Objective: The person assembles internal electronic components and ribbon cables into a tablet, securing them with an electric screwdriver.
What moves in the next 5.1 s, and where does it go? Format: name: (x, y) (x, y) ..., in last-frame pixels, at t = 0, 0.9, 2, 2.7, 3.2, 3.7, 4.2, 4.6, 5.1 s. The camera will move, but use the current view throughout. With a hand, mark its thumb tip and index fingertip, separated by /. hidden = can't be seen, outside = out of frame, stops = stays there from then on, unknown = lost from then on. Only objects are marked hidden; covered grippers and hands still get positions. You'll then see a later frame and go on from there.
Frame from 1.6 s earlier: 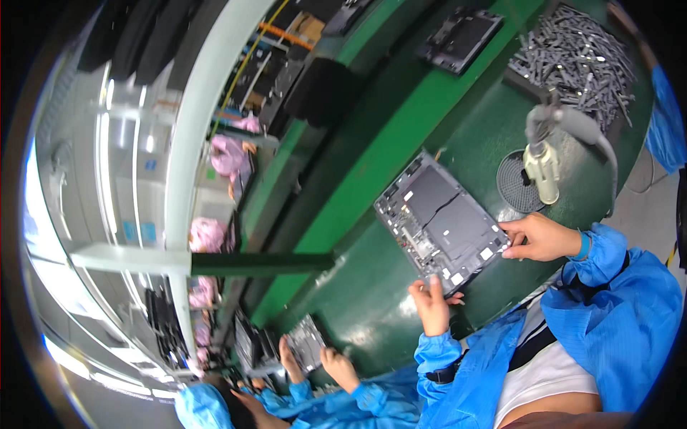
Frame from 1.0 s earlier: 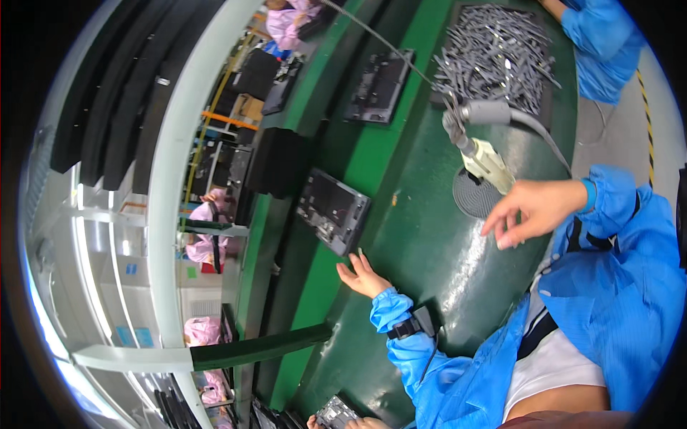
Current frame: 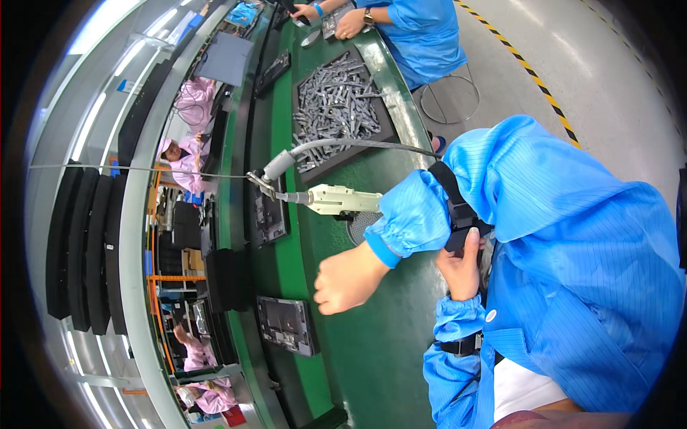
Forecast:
gray open tablet chassis: (268, 211) (268, 211) (268, 211) (268, 211) (258, 240) (263, 238) (268, 278) (346, 317) (348, 317)
left hand: (470, 231)/(472, 229) (477, 219)/(477, 208) (490, 231)/(481, 204) (302, 340)/(309, 329) (278, 266)/(290, 284) (284, 268)/(289, 283) (294, 299)/(306, 306) (407, 309)/(415, 296) (362, 338)/(371, 341)
right hand: (329, 311)/(334, 300) (274, 287)/(284, 274) (180, 291)/(188, 286) (358, 336)/(372, 332) (329, 319)/(353, 331) (318, 316)/(344, 329) (320, 295)/(329, 295) (369, 290)/(350, 279) (362, 280)/(355, 282)

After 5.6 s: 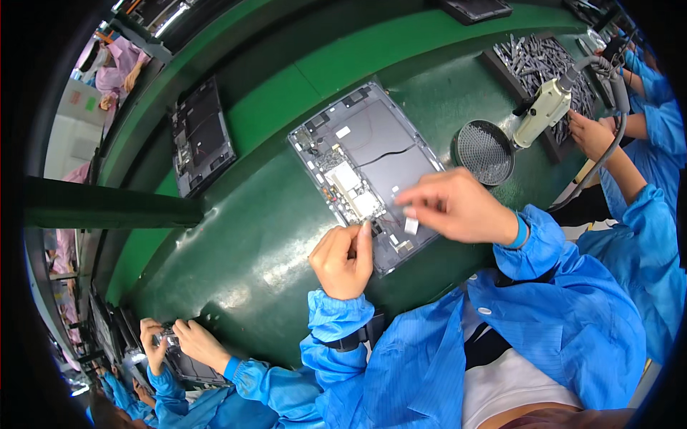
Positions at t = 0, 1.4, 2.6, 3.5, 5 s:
gray open tablet chassis: (367, 175) (401, 164) (381, 167) (371, 167) (389, 163)
cream electric screwdriver: (542, 112) (535, 109) (528, 116) (509, 185) (545, 128)
small black speaker module: (395, 199) (418, 236) (417, 235) (415, 233) (410, 242)
left hand: (363, 225)/(359, 234) (398, 259)/(394, 246) (406, 260)/(401, 244) (410, 254)/(404, 239) (381, 245)/(382, 244)
right hand: (415, 216)/(411, 209) (508, 118)/(506, 104) (484, 123)/(477, 121) (451, 222)/(439, 200) (506, 130)/(496, 121)

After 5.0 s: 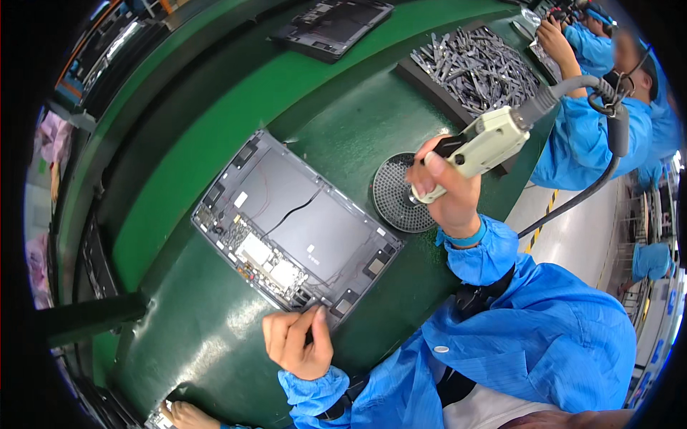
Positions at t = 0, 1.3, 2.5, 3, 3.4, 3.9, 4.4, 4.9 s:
gray open tablet chassis: (297, 228) (289, 243) hidden (269, 285) (288, 249) (298, 235) (290, 243) (238, 263)
cream electric screwdriver: (483, 145) (484, 151) (297, 415) (432, 285) (487, 185) (504, 173) stops
left hand: (315, 310)/(314, 311) (293, 303)/(283, 317) unknown
right hand: (431, 156)/(418, 145) (441, 148)/(430, 137) (336, 358)/(331, 327) (396, 253)/(379, 234) (447, 193)/(441, 171) (486, 220)/(493, 204) (392, 290)/(385, 253) (367, 319)/(334, 284)

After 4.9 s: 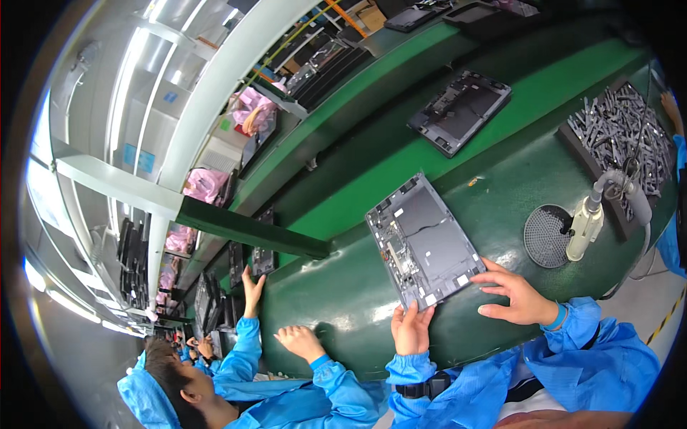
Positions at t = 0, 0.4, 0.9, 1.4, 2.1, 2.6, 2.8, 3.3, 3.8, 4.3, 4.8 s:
gray open tablet chassis: (424, 241) (375, 172) (368, 181) stops
gray open tablet chassis: (459, 112) (459, 112) (442, 113) (449, 129) (469, 250) (478, 248) (488, 241) (495, 240) (485, 242) (485, 237) (499, 235)
cream electric screwdriver: (585, 228) (585, 228) (585, 228) (585, 228) (585, 228) (585, 228) (585, 228) (585, 228) (585, 228) (585, 228) (590, 203)
small black speaker module: hidden hidden hidden hidden (477, 263) (486, 259) (489, 267) (467, 313) (478, 313) stops
left hand: (410, 302)/(410, 298) (348, 209)/(355, 208) (421, 142)/(399, 158) (436, 146)/(435, 155) (489, 339)/(491, 339) (456, 294)/(448, 295) (454, 291)/(449, 294) (460, 309)/(456, 305) (457, 309)/(457, 307) (477, 324)/(475, 304) (473, 318)/(476, 303)
right hand: (481, 315)/(473, 283) (482, 298)/(480, 275) (475, 305)/(472, 288) (483, 297)/(482, 279) (514, 267)/(514, 233) (495, 267)/(493, 251) (496, 272)/(501, 259) (488, 311)/(483, 303) (492, 307)/(490, 304) (492, 308)/(495, 306) (567, 218)/(570, 202)

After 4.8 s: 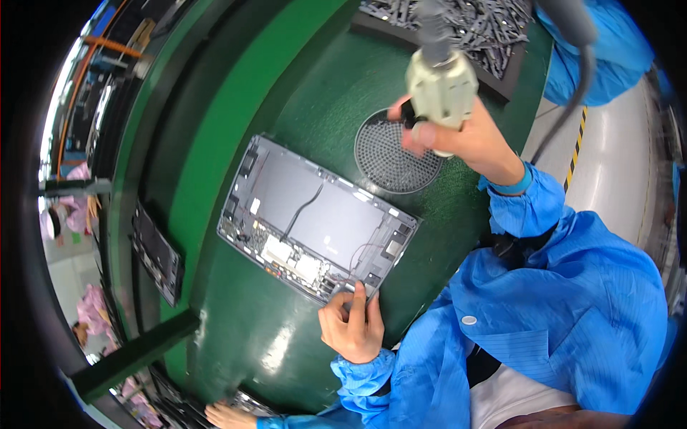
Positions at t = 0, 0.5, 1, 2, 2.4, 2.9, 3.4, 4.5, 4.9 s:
gray open tablet chassis: (317, 223) (319, 227) (317, 226) (285, 269) (286, 270) (292, 246) (316, 227) (309, 233) (287, 271)
cream electric screwdriver: (442, 94) (423, 87) (416, 96) (320, 342) (345, 354) (377, 264) (428, 88) (425, 96) (351, 291)
left hand: (371, 296)/(360, 285) (369, 300)/(357, 289) (371, 299)/(358, 288) (375, 291)/(364, 281) (376, 290)/(364, 282) (373, 294)/(361, 282) (369, 297)/(358, 288) (369, 300)/(350, 292) (369, 299)/(345, 292)
right hand: (411, 133)/(405, 105) (369, 131)/(368, 133) (369, 144)/(359, 132) (368, 329)/(334, 279) (393, 353)/(354, 296) (405, 256)/(338, 211) (380, 122)/(365, 119) (390, 115)/(363, 114) (423, 251)/(333, 241)

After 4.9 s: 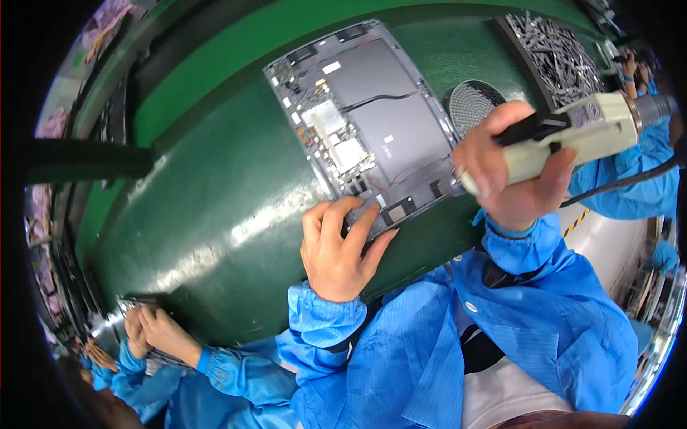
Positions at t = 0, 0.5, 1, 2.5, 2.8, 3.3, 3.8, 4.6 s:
gray open tablet chassis: (363, 129) (340, 142) (324, 148) (395, 108) (429, 111) (429, 111) (380, 121) (350, 120)
cream electric screwdriver: (564, 137) (491, 162) (485, 219) (552, 142) (542, 144) (550, 143) (543, 139) (527, 140)
left hand: (383, 235)/(372, 209) (387, 231)/(375, 207) (390, 230)/(376, 207) (381, 203)/(386, 197) (459, 117)/(466, 106) (308, 197)/(291, 199) (353, 217)/(330, 233) (308, 200)/(296, 205)
right hand: (584, 158)/(485, 116) (504, 202)/(399, 161) (482, 276)/(397, 190) (517, 150)/(515, 123) (518, 155)/(517, 124) (518, 153)/(520, 122) (512, 148)/(508, 122) (501, 149)/(498, 133)

